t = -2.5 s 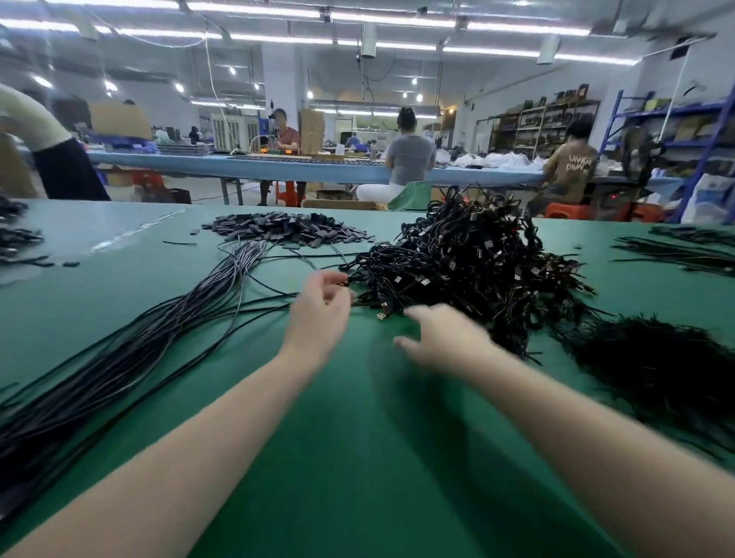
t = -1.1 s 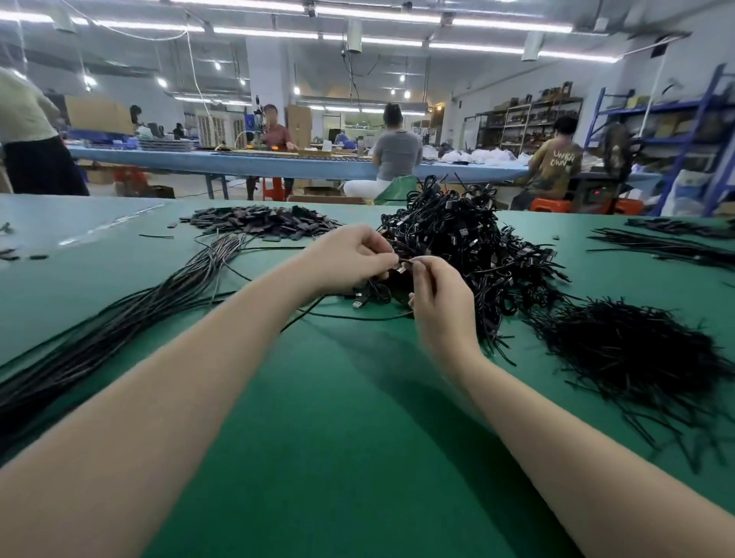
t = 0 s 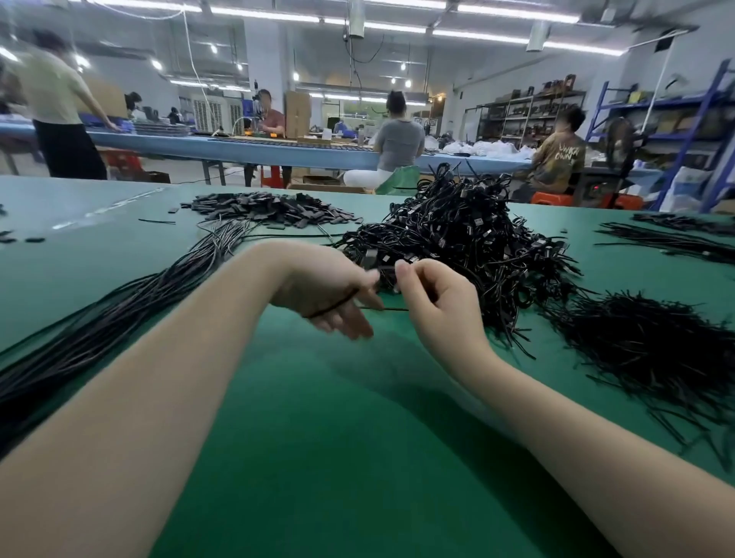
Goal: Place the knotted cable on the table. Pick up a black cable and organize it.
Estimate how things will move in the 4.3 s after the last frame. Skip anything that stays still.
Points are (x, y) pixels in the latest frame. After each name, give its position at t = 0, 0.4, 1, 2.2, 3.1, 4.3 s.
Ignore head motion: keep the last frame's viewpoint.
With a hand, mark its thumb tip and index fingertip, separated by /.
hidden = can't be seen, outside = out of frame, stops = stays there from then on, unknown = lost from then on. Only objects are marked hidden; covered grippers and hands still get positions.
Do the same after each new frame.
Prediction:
black USB cable: (347, 299) (328, 196) (333, 200) (383, 276) (416, 271) (382, 292)
left hand: (382, 267)/(387, 311) (347, 142)/(365, 188) (326, 110)/(326, 124) (397, 231)/(409, 256) (415, 277)/(417, 281) (374, 302)/(356, 317)
right hand: (400, 263)/(401, 294) (372, 295)/(358, 311) (374, 297)/(365, 317) (392, 273)/(379, 284) (410, 290)/(405, 302) (610, 315)/(616, 311)

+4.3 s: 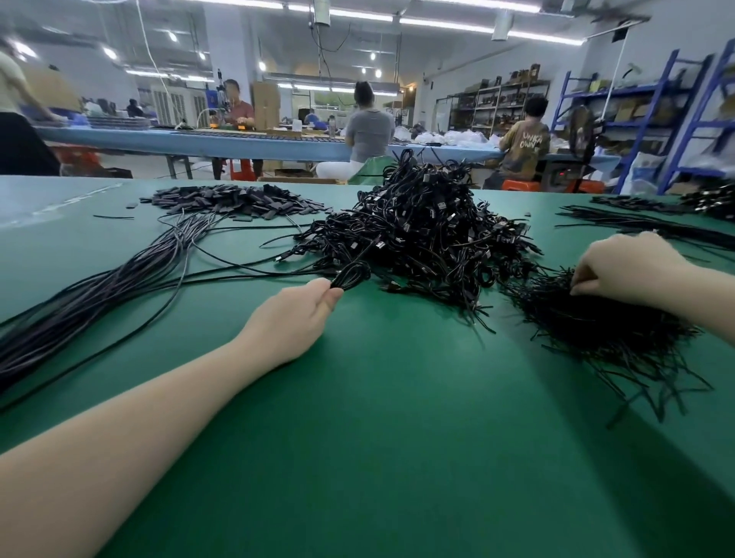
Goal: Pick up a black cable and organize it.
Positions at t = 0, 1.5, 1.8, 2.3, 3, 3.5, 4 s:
black USB cable: (347, 276) (332, 269) (338, 286) (390, 292) (341, 270) (349, 268) (347, 300)
black twist tie: hidden (359, 293) (367, 300) (383, 312) (346, 279) (341, 288) (357, 278)
left hand: (338, 286)/(323, 303) (337, 282)/(316, 303) (345, 289)/(330, 290) (381, 302)/(359, 313) (326, 261)/(334, 273) (335, 268)/(338, 278) (351, 266)/(345, 312)
right hand: (564, 288)/(569, 284) (379, 279)/(360, 278) (348, 280)/(334, 282) (378, 283)/(388, 268) (353, 271)/(354, 269) (340, 285)/(337, 294) (362, 277)/(359, 288)

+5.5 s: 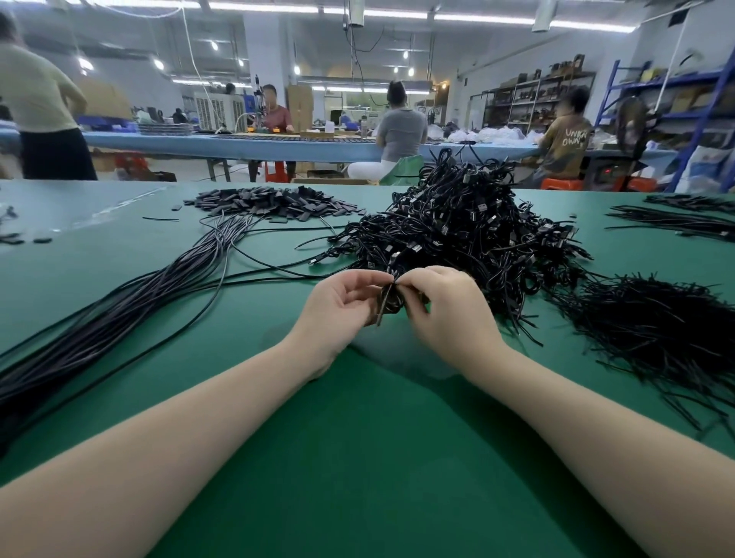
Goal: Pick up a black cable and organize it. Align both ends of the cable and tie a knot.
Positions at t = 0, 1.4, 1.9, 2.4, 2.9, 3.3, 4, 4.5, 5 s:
black USB cable: (388, 297) (384, 299) (396, 292) (384, 295) (380, 296) (349, 297) hidden hidden hidden
black twist tie: (394, 283) (387, 287) (388, 287) (387, 285) (377, 287) (368, 289) hidden hidden hidden
left hand: (375, 306)/(391, 283) (377, 294)/(392, 274) (388, 293)/(383, 288) (372, 292)/(385, 283) (386, 286)/(380, 284) (370, 288)/(369, 281) (325, 273)/(337, 264) (135, 330)/(136, 332) (380, 266)/(383, 282)
right hand: (403, 285)/(398, 289) (402, 289)/(398, 293) (410, 299)/(399, 295) (402, 288)/(397, 294) (403, 285)/(398, 292) (396, 282)/(394, 295) (410, 240)/(421, 231) (391, 315)/(395, 315) (379, 292)/(374, 243)

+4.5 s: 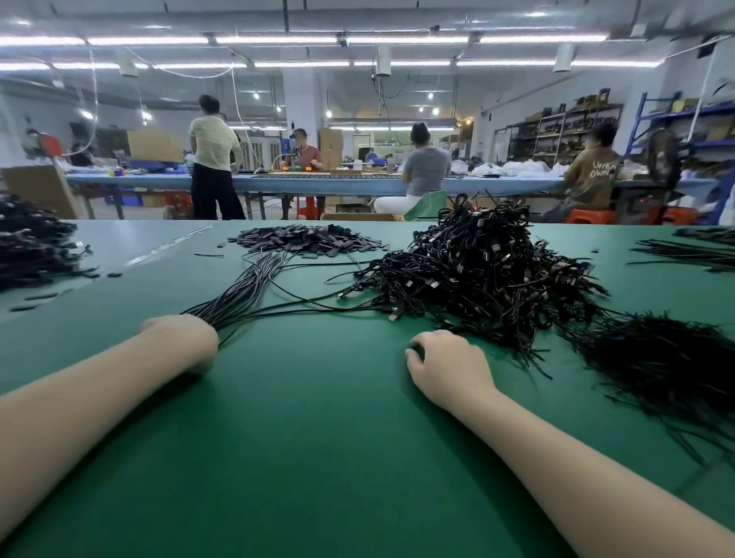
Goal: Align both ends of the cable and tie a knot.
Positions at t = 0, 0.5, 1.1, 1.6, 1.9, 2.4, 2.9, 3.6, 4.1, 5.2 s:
black USB cable: hidden (357, 335) (373, 283) (373, 305) (358, 225) (408, 258) (431, 264) (368, 276) (399, 254) (425, 302)
left hand: (192, 352)/(192, 354) (398, 302)/(401, 316) (367, 222)/(386, 237) (397, 284)/(394, 327) (353, 162)/(379, 182) (394, 233)/(397, 263) (415, 261)/(404, 287) (396, 257)/(396, 295) (393, 221)/(400, 232) (431, 278)/(433, 307)
right hand: (409, 345)/(414, 345) (397, 324)/(393, 282) (394, 318)/(382, 325) (407, 296)/(406, 322) (374, 328)/(353, 326) (421, 266)/(400, 277) (491, 254)/(465, 258) (427, 263)/(437, 299) (414, 295)/(395, 307) (418, 306)/(417, 332)

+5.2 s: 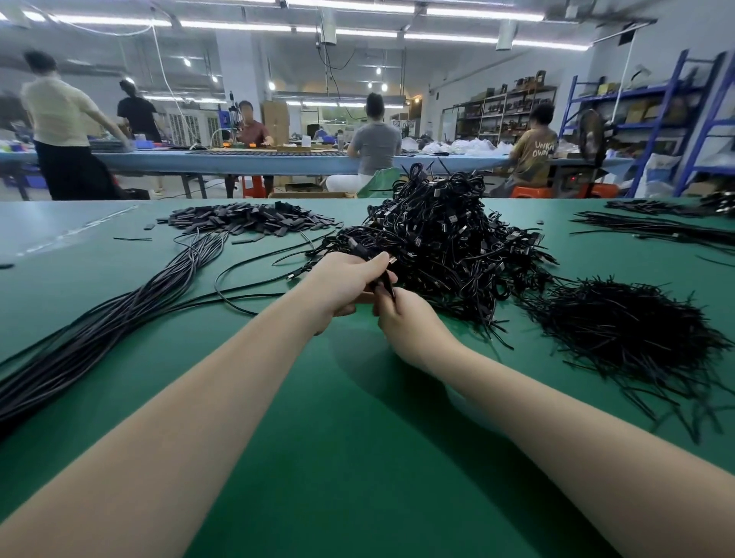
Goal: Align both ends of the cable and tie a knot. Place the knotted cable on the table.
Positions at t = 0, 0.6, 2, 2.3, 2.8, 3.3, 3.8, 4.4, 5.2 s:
black USB cable: (384, 280) (411, 308) (365, 303) (374, 316) (363, 285) (352, 289) (358, 294) (362, 291) (373, 317)
black twist tie: hidden hidden (395, 314) (374, 309) (371, 292) (353, 304) (357, 309) (362, 310) (371, 301)
left hand: (390, 253)/(393, 285) (395, 311)/(374, 311) (369, 314)/(345, 333) (378, 320)/(358, 327) (364, 292)/(358, 318) (347, 289)/(351, 298) (350, 291)/(354, 303) (353, 291)/(359, 302) (361, 294)/(371, 335)
right hand: (376, 284)/(377, 312) (390, 308)/(413, 329) (402, 296)/(410, 300) (371, 300)/(376, 304) (365, 301)/(371, 301) (352, 304)/(352, 312) (356, 308)/(361, 316) (362, 312)/(360, 313) (379, 300)/(379, 302)

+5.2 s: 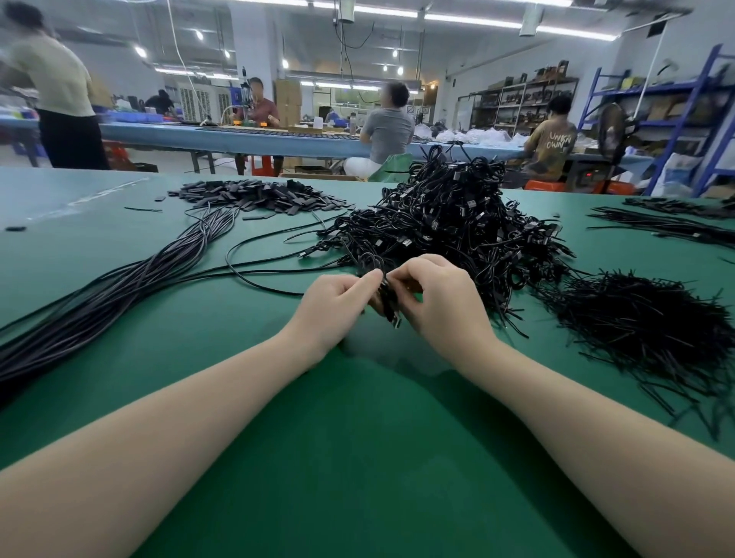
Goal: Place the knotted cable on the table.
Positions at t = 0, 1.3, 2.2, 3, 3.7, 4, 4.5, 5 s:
black USB cable: (387, 296) (372, 293) (378, 279) (377, 279) (379, 285) (385, 289) (368, 287) (431, 96)
left hand: (377, 271)/(385, 312) (365, 269)/(376, 262) (380, 287)/(382, 273) (373, 291)/(386, 267) (380, 286)/(374, 253) (385, 285)/(384, 258) (377, 266)/(377, 290) (380, 275)/(385, 304)
right hand: (394, 279)/(394, 281) (387, 269)/(386, 279) (391, 279)/(382, 281) (397, 273)/(386, 272) (397, 268)/(389, 272) (400, 267)/(392, 271) (398, 260)/(389, 267) (459, 81)/(452, 81)

